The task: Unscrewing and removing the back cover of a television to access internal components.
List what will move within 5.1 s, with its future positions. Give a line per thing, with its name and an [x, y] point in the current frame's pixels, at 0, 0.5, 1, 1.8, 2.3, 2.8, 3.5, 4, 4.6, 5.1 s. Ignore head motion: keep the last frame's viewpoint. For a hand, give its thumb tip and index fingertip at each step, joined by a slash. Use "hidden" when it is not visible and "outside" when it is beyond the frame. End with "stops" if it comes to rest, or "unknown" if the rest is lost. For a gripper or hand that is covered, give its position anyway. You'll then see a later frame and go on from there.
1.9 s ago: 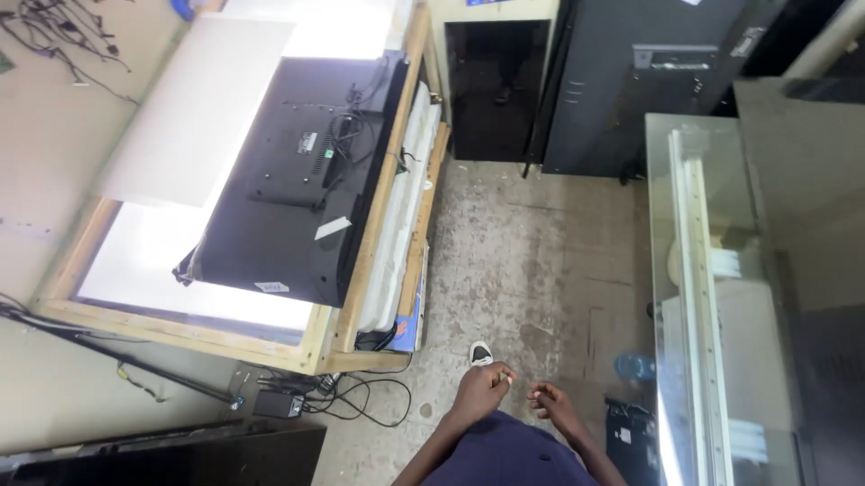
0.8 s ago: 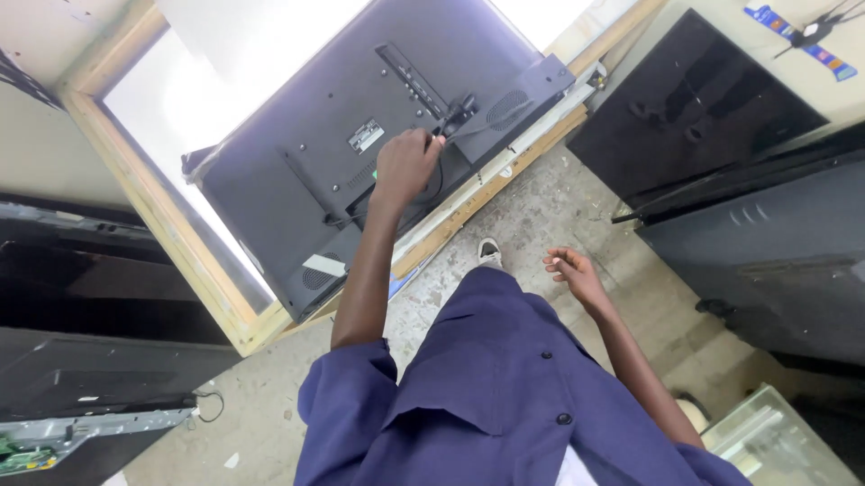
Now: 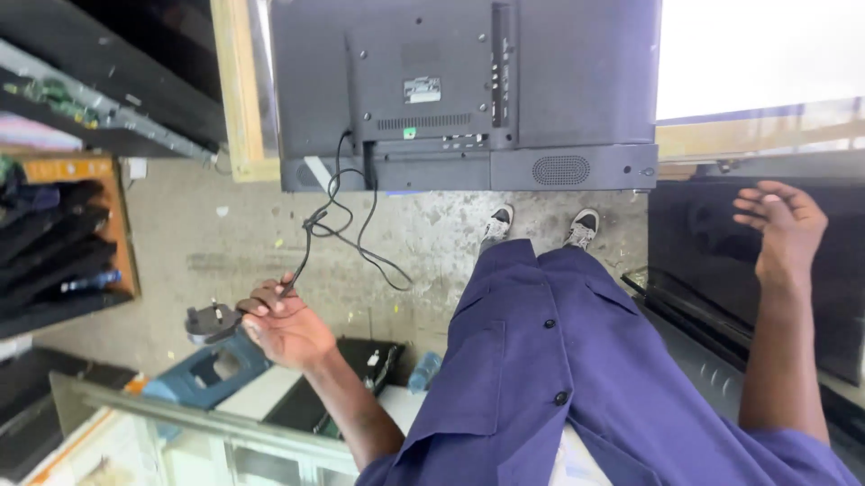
black power cord with plug: [324, 232] [371, 233] [364, 234] [373, 226] [376, 225] [369, 221] [360, 207] [338, 206] [361, 202] [353, 204]
left hand: [247, 320]/[267, 317] [381, 311]/[375, 304] [413, 300]/[405, 276] [342, 252]/[341, 244] [353, 247]/[344, 219] [344, 235]/[317, 221] [342, 222]/[328, 215] [319, 223]/[327, 219] [320, 228]/[319, 234] [340, 242]/[325, 228]
right hand: [765, 199]/[762, 187] [672, 180]/[653, 175] [383, 266]/[381, 271] [368, 244]/[359, 240] [371, 257]/[353, 240] [388, 293]/[378, 267] [374, 239]/[355, 215] [347, 253]/[333, 206] [379, 201]/[390, 206] [382, 190]/[367, 172]

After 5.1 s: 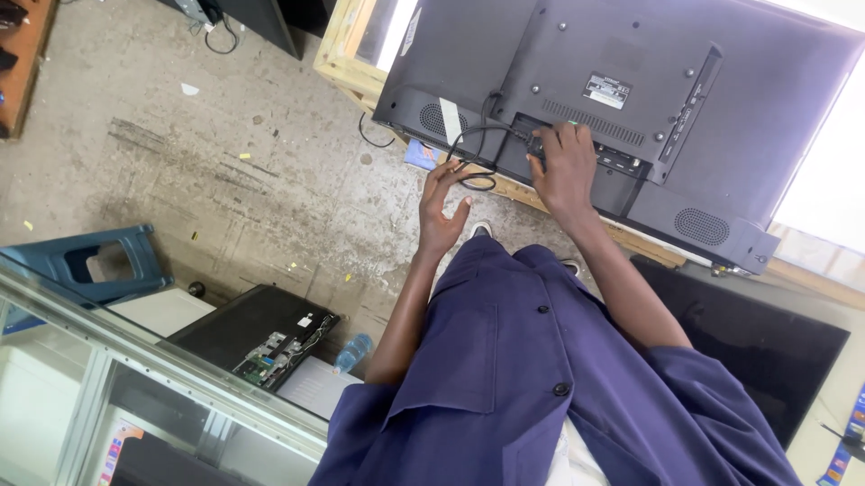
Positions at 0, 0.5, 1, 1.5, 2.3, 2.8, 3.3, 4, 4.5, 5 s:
black power cord with plug: [476, 159] [464, 185] [469, 208] [477, 200] [472, 190] [480, 185] [483, 180] [480, 178] [443, 196] [456, 214]
left hand: [467, 195]/[468, 172] [409, 180]/[441, 185] [431, 213]/[454, 217] [454, 218]/[454, 205] [444, 195]/[477, 201] [427, 184]/[434, 194] [453, 206]/[438, 227] [412, 193]/[398, 166] [387, 195]/[409, 196] [464, 249]/[468, 268]
right hand: [532, 161]/[536, 135] [468, 243]/[465, 239] [470, 246]/[461, 245] [493, 225]/[480, 212] [519, 232]/[504, 221] [606, 243]/[590, 248] [544, 263]/[536, 269] [699, 304]/[686, 312] [589, 309]/[590, 305] [572, 288]/[569, 278]

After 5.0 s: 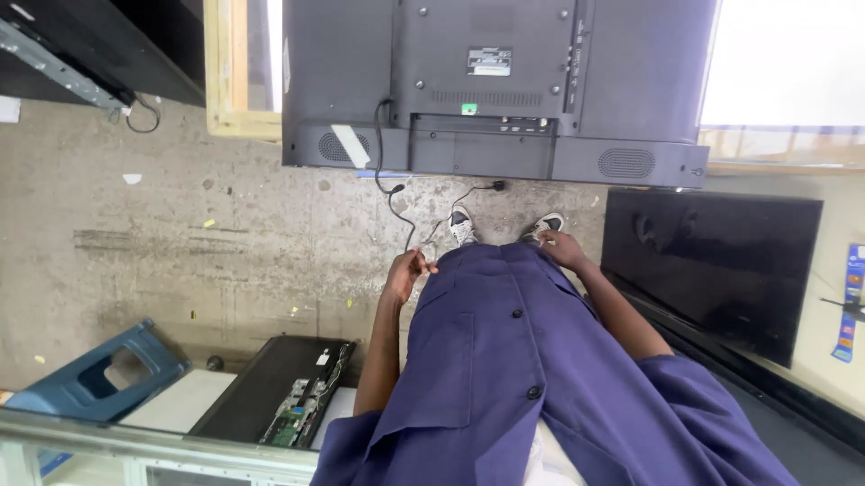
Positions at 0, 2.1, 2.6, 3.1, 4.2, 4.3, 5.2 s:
black power cord with plug: [400, 213] [384, 165] stops
left hand: [417, 246]/[427, 263] [613, 168]/[636, 110] [648, 152]/[639, 116] [685, 108]/[693, 102] [739, 156]/[756, 154] [723, 141]/[741, 135] [732, 157]/[754, 148]
right hand: [541, 243]/[536, 234] outside outside outside outside outside outside

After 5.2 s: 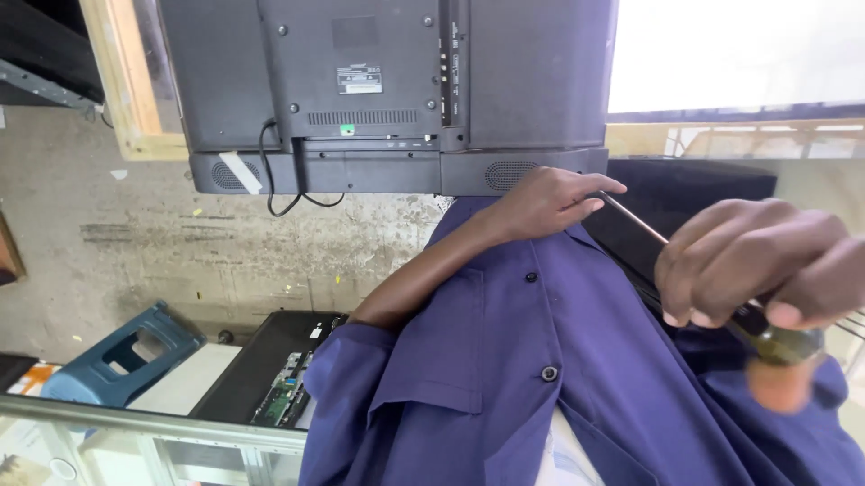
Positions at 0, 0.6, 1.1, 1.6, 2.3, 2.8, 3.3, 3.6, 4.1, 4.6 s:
long screwdriver with yellow and black handle: [683, 257] [680, 211] [730, 224] [795, 212] [641, 94] [566, 135] [492, 119] [449, 143] [453, 159] [452, 127]
left hand: [598, 202]/[623, 191] [593, 178]/[573, 182] [600, 194]/[590, 175] [559, 185]/[563, 164] [423, 199]/[432, 201] [444, 158]/[456, 136] [463, 141]/[466, 134] [441, 156]/[426, 164] [460, 138]/[436, 159] [452, 146]/[419, 116]
right hand: [784, 336]/[767, 322] [584, 187]/[590, 178] [598, 189]/[597, 176] [655, 192]/[660, 186] [495, 127]/[500, 125] [473, 146]/[473, 143] [446, 247]/[433, 46] [373, 235]/[340, 158] [319, 141]/[380, 225] [474, 156]/[332, 153]

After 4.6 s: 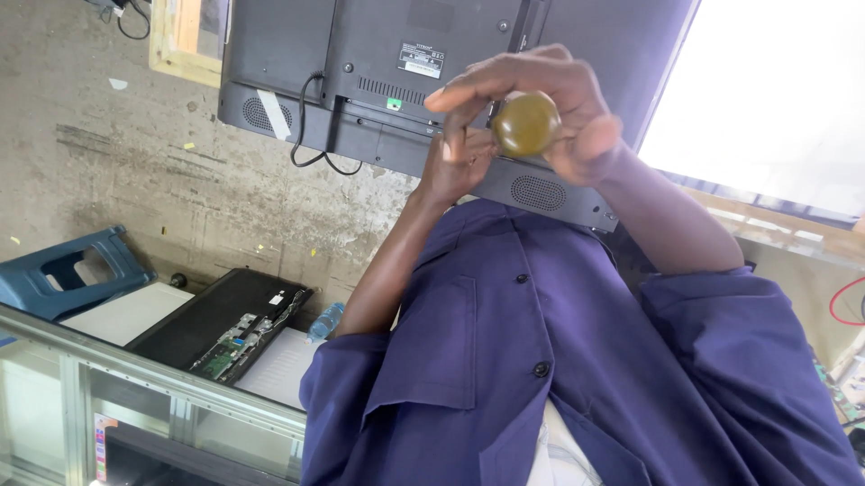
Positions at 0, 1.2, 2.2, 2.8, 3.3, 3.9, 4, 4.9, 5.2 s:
black flat-screen television: [443, 74] [443, 74] [443, 74] [443, 74] [443, 74] [449, 28] [456, 25] [415, 15] [415, 15]
long screwdriver with yellow and black handle: [524, 126] [610, 75] [477, 44] [437, 73] [366, 97] [387, 52] [378, 47] [390, 45] [367, 71]
left hand: [497, 147]/[477, 110] [486, 132]/[494, 130] [332, 170]/[349, 181] [288, 151]/[287, 134] [384, 168]/[392, 166] [389, 146]/[391, 136] [395, 146]/[395, 138] [368, 79]/[378, 83] [373, 87]/[373, 97]
right hand: [611, 143]/[437, 109] [516, 128]/[504, 120] [370, 95]/[376, 95] [346, 98]/[349, 103] [300, 111]/[312, 112] [305, 72]/[325, 75] [305, 70]/[325, 73] [314, 109]/outside [154, 90]/[158, 21]

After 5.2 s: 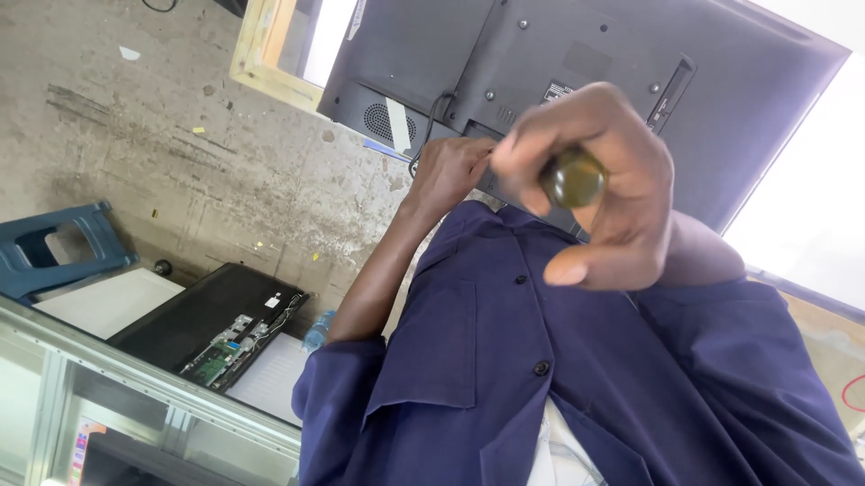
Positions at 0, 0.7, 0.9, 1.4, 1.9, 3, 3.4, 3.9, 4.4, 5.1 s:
long screwdriver with yellow and black handle: [565, 175] [483, 135] [520, 168] [474, 107] [518, 130] [719, 140] [678, 161] [592, 231] [580, 265] [511, 196]
left hand: [498, 153]/[492, 160] [488, 153]/[464, 100] [478, 168]/[455, 164] [493, 143]/[482, 134] [495, 153]/[483, 162] [464, 176]/[457, 181] [439, 191]/[456, 169] [503, 201]/[514, 189] [512, 200]/[503, 195] [504, 190]/[488, 187]
right hand: [553, 266]/[525, 181] [502, 148]/[456, 123] [519, 143]/[463, 201] [514, 201]/[403, 113] [501, 142]/[466, 134] [587, 157]/[602, 148] [556, 177]/[562, 171] [505, 206]/[510, 180] [623, 356]/[510, 316] [488, 220]/[493, 200]

